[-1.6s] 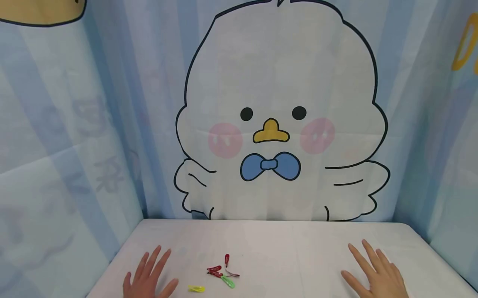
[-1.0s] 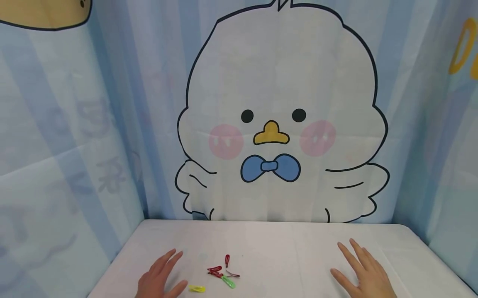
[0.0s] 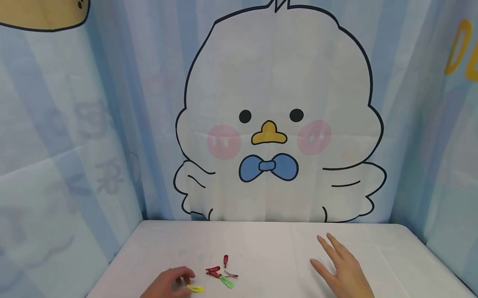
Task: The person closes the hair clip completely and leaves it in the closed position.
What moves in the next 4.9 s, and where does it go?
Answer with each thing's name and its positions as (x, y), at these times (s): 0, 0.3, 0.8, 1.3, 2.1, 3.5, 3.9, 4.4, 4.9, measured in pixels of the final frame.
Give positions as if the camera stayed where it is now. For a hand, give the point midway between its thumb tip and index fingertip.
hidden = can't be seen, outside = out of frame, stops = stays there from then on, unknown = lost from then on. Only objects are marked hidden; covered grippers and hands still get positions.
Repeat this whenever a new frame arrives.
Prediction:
yellow hair clip: (196, 289) (195, 289) (197, 290) (207, 282) (231, 276) (260, 268) stops
left hand: (196, 282) (196, 285) (197, 285) (206, 277) (229, 273) (256, 264) stops
right hand: (314, 246) (312, 244) (309, 243) (301, 243) (288, 250) (265, 261) stops

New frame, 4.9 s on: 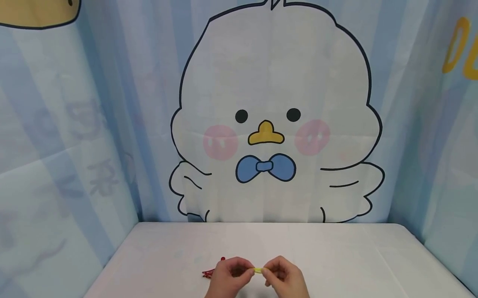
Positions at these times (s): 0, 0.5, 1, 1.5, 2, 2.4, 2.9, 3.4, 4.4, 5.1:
yellow hair clip: (258, 270) (260, 271) (260, 270) (261, 271) (261, 267) (272, 259) (278, 252) (286, 248) (297, 258) (298, 261)
left hand: (255, 266) (257, 267) (255, 265) (255, 264) (252, 262) (236, 256) (217, 255) (206, 256) (204, 267) (206, 269)
right hand: (263, 266) (265, 268) (262, 267) (263, 269) (265, 266) (274, 257) (282, 251) (288, 247) (300, 256) (301, 259)

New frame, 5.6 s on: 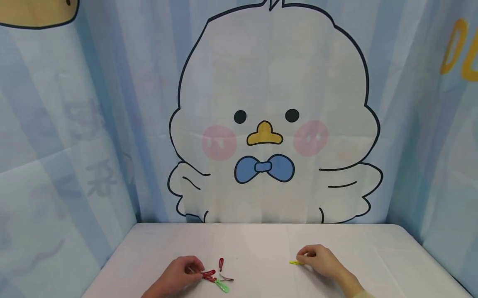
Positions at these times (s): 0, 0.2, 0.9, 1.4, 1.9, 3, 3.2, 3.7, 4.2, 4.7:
red hair clip: (209, 272) (209, 272) (198, 263) (203, 259) (216, 257) (250, 260) (253, 259) (255, 263) stops
left hand: (204, 271) (205, 270) (196, 261) (198, 255) (212, 254) (244, 255) (246, 255) (249, 257) (253, 260) (251, 262)
right hand: (298, 256) (298, 254) (304, 246) (306, 242) (299, 241) (269, 251) (264, 254) (262, 260) stops

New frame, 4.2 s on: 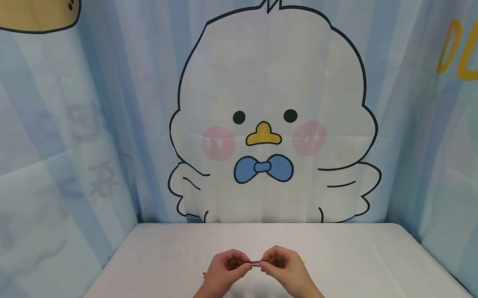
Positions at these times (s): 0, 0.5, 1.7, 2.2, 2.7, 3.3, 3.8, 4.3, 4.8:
red hair clip: (255, 263) (255, 263) (256, 264) (255, 264) (260, 262) (269, 260) (276, 259) (284, 254) (289, 255)
left hand: (252, 259) (250, 261) (251, 260) (248, 260) (238, 259) (226, 258) (215, 256) (207, 259) (204, 262)
right hand: (262, 259) (261, 261) (258, 262) (259, 262) (264, 260) (272, 259) (280, 255) (287, 252) (292, 253)

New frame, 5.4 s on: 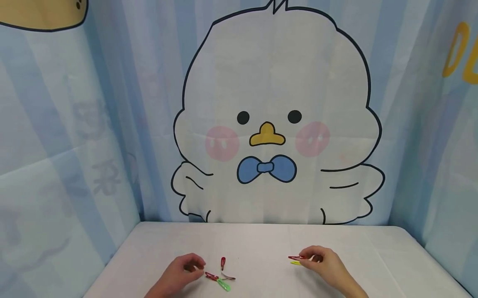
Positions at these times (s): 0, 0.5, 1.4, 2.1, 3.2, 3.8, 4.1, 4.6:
red hair clip: (297, 258) (300, 260) (299, 269) stops
red hair clip: (212, 276) (212, 276) (211, 275) (210, 259) (232, 253) (245, 254) (250, 255) (253, 257)
left hand: (206, 265) (207, 267) (208, 272) (206, 255) (229, 248) (240, 251) (244, 252) (247, 253)
right hand: (300, 257) (303, 259) (303, 267) (302, 261) (284, 246) (274, 249) (268, 249) (265, 249)

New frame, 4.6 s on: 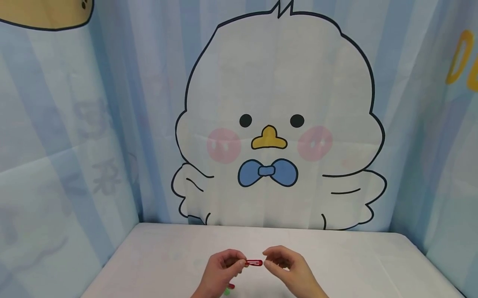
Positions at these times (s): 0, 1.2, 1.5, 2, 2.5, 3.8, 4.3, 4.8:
red hair clip: (254, 262) (257, 264) (257, 265) (255, 267) (256, 266) (266, 264) (279, 264) (292, 267)
left hand: (247, 257) (251, 259) (253, 262) (251, 263) (251, 264) (237, 261) (226, 263) (220, 266)
right hand: (265, 254) (262, 260) (261, 262) (260, 263) (259, 264) (269, 264) (282, 264) (294, 267)

